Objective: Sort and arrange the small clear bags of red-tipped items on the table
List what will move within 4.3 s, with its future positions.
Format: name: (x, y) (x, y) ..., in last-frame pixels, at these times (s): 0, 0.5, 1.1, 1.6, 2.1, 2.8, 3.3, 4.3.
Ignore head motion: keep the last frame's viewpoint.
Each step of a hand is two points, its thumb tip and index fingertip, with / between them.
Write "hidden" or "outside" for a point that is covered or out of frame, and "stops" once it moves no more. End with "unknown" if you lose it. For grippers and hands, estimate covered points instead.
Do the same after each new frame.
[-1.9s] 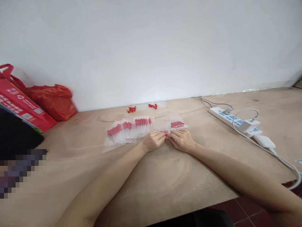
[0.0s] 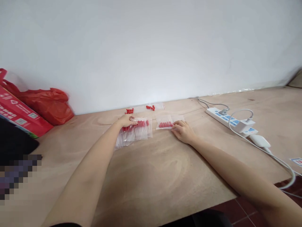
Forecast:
clear bag of red-tipped items: (140, 127) (137, 124) (137, 122) (158, 131) stops
left hand: (139, 124)/(135, 118) (137, 118)/(135, 115) (137, 113)/(133, 112) (154, 138)/(157, 135) (151, 142)/(155, 139) (153, 142)/(154, 140) (158, 143)/(160, 142) (155, 141)/(158, 139)
right hand: (173, 131)/(173, 129) (160, 127)/(159, 125) (140, 114)/(143, 116) (168, 135)/(165, 137) (167, 140)/(165, 140) (166, 138)/(168, 140) (162, 141)/(164, 142) (163, 138)/(161, 139)

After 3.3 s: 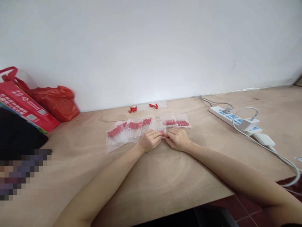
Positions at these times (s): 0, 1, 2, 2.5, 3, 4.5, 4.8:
clear bag of red-tipped items: (160, 129) (161, 128) (159, 127) (161, 127) (161, 127) (165, 121) (165, 121)
clear bag of red-tipped items: (148, 124) (148, 124) (148, 124) (148, 124) (148, 124) (159, 145) (155, 146)
left hand: (162, 139)/(163, 138) (159, 138)/(162, 136) (159, 136)/(161, 135) (152, 135)/(153, 134) (149, 134)/(151, 129) (146, 140)/(153, 139) (156, 158)/(157, 149)
right hand: (165, 138)/(168, 138) (167, 135)/(164, 135) (165, 135)/(163, 135) (171, 132)/(168, 133) (172, 129)/(172, 130) (169, 144)/(164, 143) (164, 146)/(163, 146)

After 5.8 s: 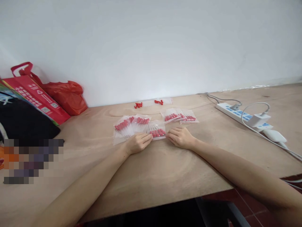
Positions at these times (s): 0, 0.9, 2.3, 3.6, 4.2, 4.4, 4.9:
clear bag of red-tipped items: (157, 131) (159, 129) (158, 130) (159, 120) (160, 116) stops
clear bag of red-tipped items: (141, 124) (141, 124) (141, 124) (141, 124) (139, 126) (138, 126) (141, 105)
left hand: (150, 140)/(154, 140) (163, 139)/(163, 138) (154, 140)/(156, 139) (137, 121)/(135, 118) (143, 121)/(137, 115) (142, 119)/(138, 117) (140, 105)/(135, 100)
right hand: (167, 137)/(168, 139) (166, 137)/(166, 138) (168, 136)/(168, 137) (168, 126)/(166, 127) (165, 121)/(167, 120) (167, 121)/(170, 123) (159, 120)/(160, 113)

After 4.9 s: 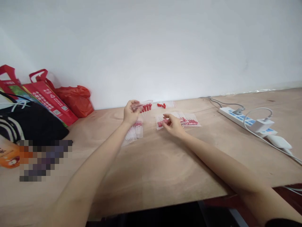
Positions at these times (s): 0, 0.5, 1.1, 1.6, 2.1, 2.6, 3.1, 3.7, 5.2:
clear bag of red-tipped items: (145, 109) (153, 129) (154, 130) (153, 129) (153, 130) (153, 130) (153, 129) (153, 129) (151, 123)
left hand: (144, 108)/(139, 104) (149, 134)/(151, 133) (146, 139)/(147, 140) (154, 138)/(157, 136) (155, 139)/(157, 138) (155, 139)/(157, 138) (153, 137)/(154, 137) (144, 136)/(145, 136) unknown
right hand: (162, 123)/(163, 116) (164, 132)/(159, 132) (165, 135)/(167, 137) (163, 136)/(163, 137) (161, 136)/(159, 137) (160, 136)/(158, 136) (160, 135)/(159, 135) (165, 133)/(164, 135) (173, 138)/(171, 138)

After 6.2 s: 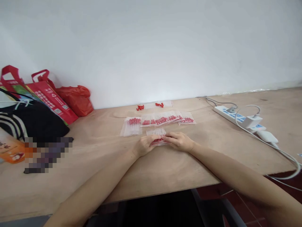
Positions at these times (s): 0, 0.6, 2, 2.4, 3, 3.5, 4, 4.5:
clear bag of red-tipped items: (156, 136) (157, 137) (155, 133) (155, 134) (156, 133) (157, 134) (162, 132) (159, 136)
left hand: (157, 144)/(161, 139) (149, 146)/(153, 145) (158, 143)/(160, 142) (158, 143)/(160, 142) (158, 142)/(161, 141) (156, 143)/(159, 142) (141, 141)/(143, 138) (153, 143)/(155, 142)
right hand: (168, 141)/(162, 139) (169, 143)/(169, 144) (164, 141)/(163, 142) (163, 141)/(162, 141) (163, 141)/(162, 140) (166, 141)/(162, 141) (174, 135)/(173, 135) (167, 142)/(163, 143)

